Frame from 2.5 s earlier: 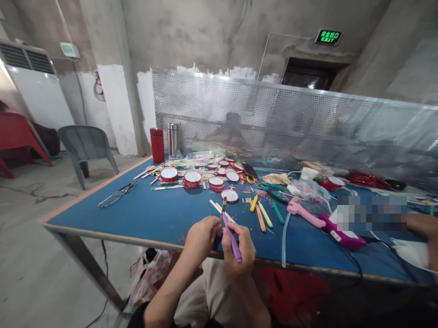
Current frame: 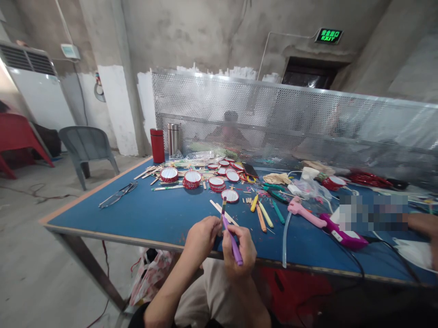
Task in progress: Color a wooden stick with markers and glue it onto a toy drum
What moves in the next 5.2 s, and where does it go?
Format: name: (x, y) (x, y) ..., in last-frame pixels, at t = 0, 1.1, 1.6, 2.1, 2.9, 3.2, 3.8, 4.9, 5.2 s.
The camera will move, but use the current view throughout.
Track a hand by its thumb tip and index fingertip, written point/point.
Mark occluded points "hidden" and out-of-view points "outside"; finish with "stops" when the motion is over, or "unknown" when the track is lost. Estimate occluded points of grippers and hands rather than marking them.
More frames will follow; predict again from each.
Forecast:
purple marker: (233, 243) (233, 243) (234, 242) (234, 242) (240, 236) (239, 228) (235, 226) (230, 218) (245, 225)
right hand: (228, 234)/(227, 230) (229, 234)/(228, 229) (229, 234)/(228, 228) (229, 234)/(229, 228) (233, 233)/(232, 224) (231, 226)/(232, 217) (227, 225)/(228, 216) (222, 215)/(223, 208) (239, 219)/(236, 212)

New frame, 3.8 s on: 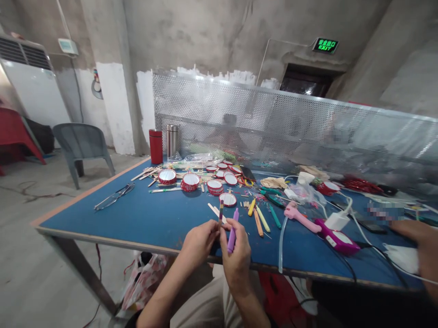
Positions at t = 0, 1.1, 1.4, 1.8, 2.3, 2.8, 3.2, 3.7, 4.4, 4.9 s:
purple marker: (233, 231) (228, 223) (243, 231) (240, 245) (235, 246) (235, 245) (236, 245) (235, 244) (235, 250) (235, 250)
right hand: (225, 230)/(226, 221) (220, 219)/(221, 213) (237, 225)/(235, 217) (239, 240)/(228, 233) (231, 241)/(223, 234) (232, 240)/(225, 235) (230, 238)/(225, 232) (231, 239)/(225, 233) (230, 244)/(225, 238) (232, 243)/(224, 237)

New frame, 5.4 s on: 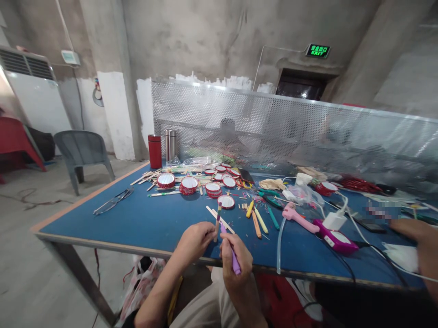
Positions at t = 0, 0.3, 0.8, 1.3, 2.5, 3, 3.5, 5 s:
purple marker: (231, 251) (231, 251) (230, 250) (230, 249) (237, 242) (244, 236) stops
right hand: (228, 244)/(221, 239) (227, 244)/(221, 239) (227, 245)/(220, 239) (226, 242)/(224, 237) (230, 241)/(224, 237) (235, 234)/(234, 239) stops

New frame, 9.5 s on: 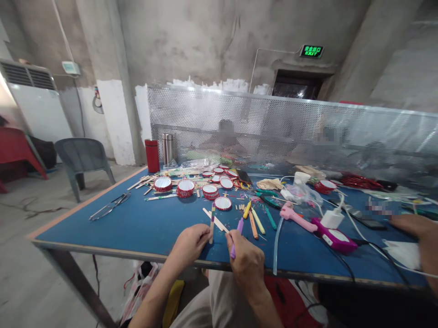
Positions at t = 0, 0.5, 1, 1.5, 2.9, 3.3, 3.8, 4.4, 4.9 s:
purple marker: (237, 238) (237, 238) (237, 238) (237, 238) (232, 242) (228, 244) (225, 244) (228, 246) (231, 247)
right hand: (230, 235)/(230, 242) (229, 235)/(230, 242) (230, 236)/(230, 243) (230, 236)/(230, 243) (228, 236)/(226, 226) (224, 240)/(223, 236) (220, 241)/(219, 237) (223, 242)/(222, 238) (225, 244)/(226, 239)

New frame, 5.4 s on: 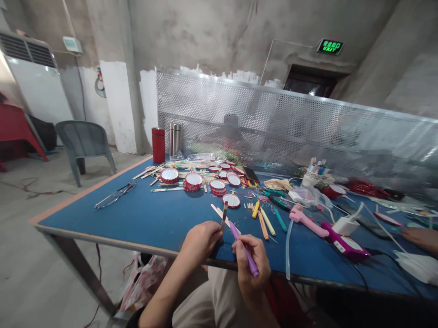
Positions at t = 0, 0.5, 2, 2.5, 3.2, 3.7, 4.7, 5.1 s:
purple marker: (245, 251) (239, 246) stops

